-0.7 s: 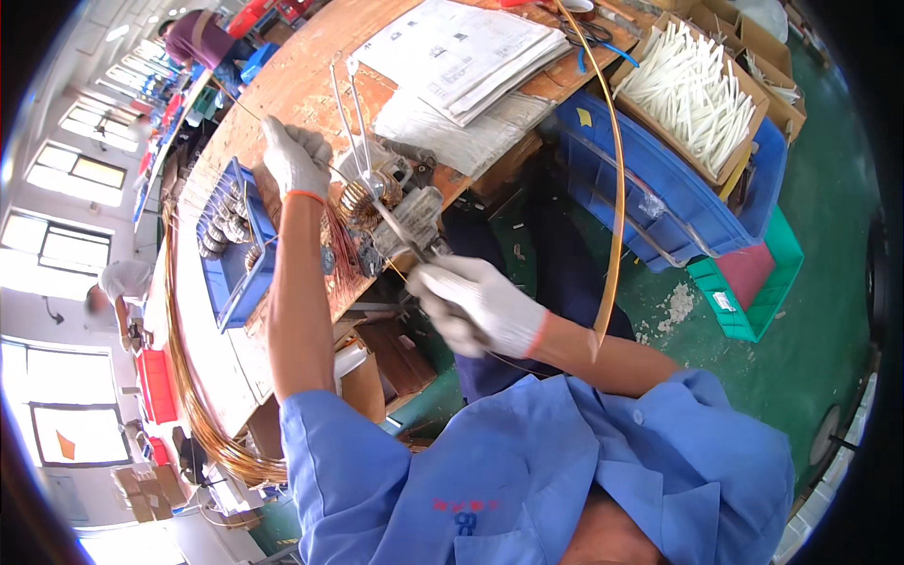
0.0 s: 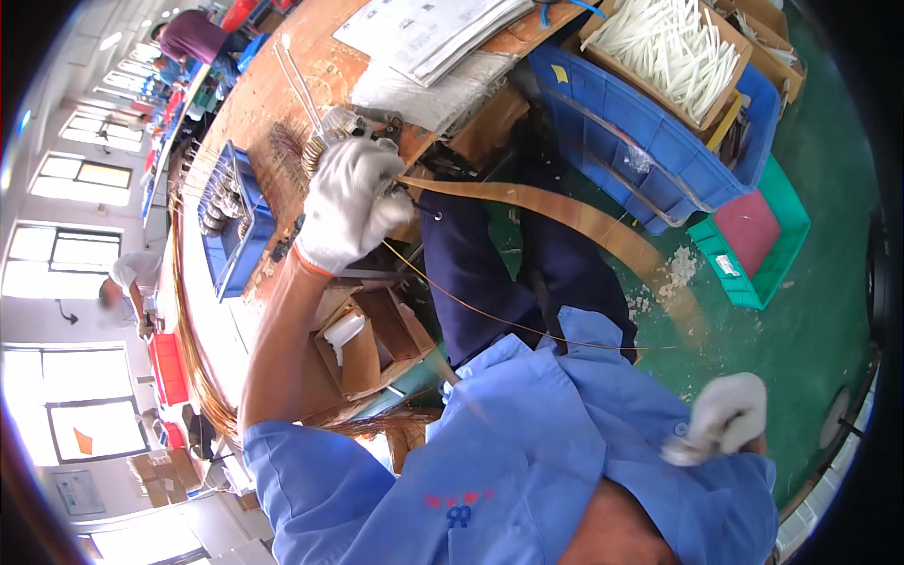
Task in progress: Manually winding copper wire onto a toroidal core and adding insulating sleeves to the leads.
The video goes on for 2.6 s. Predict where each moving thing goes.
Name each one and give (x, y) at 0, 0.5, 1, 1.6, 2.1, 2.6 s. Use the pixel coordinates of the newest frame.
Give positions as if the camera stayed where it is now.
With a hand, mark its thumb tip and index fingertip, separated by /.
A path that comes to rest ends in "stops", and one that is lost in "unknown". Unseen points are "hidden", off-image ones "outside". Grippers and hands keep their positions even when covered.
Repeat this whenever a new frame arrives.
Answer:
metal winding hook tool: (516, 428) (341, 167) (559, 343) (582, 146) (338, 161) (574, 351)
long copper wire strand: (600, 229) (452, 118) (517, 289) (582, 113) (557, 207) (535, 270)
left hand: (410, 196)/(388, 171) (270, 93)/(286, 111) (309, 58)/(305, 96) (362, 86)/(369, 138) (287, 98)/(295, 110) (332, 26)/(329, 28)
right hand: (713, 469)/(698, 473) (350, 192)/(354, 218) (606, 398)/(601, 410) (614, 221)/(603, 240) (348, 188)/(348, 219) (614, 397)/(604, 415)

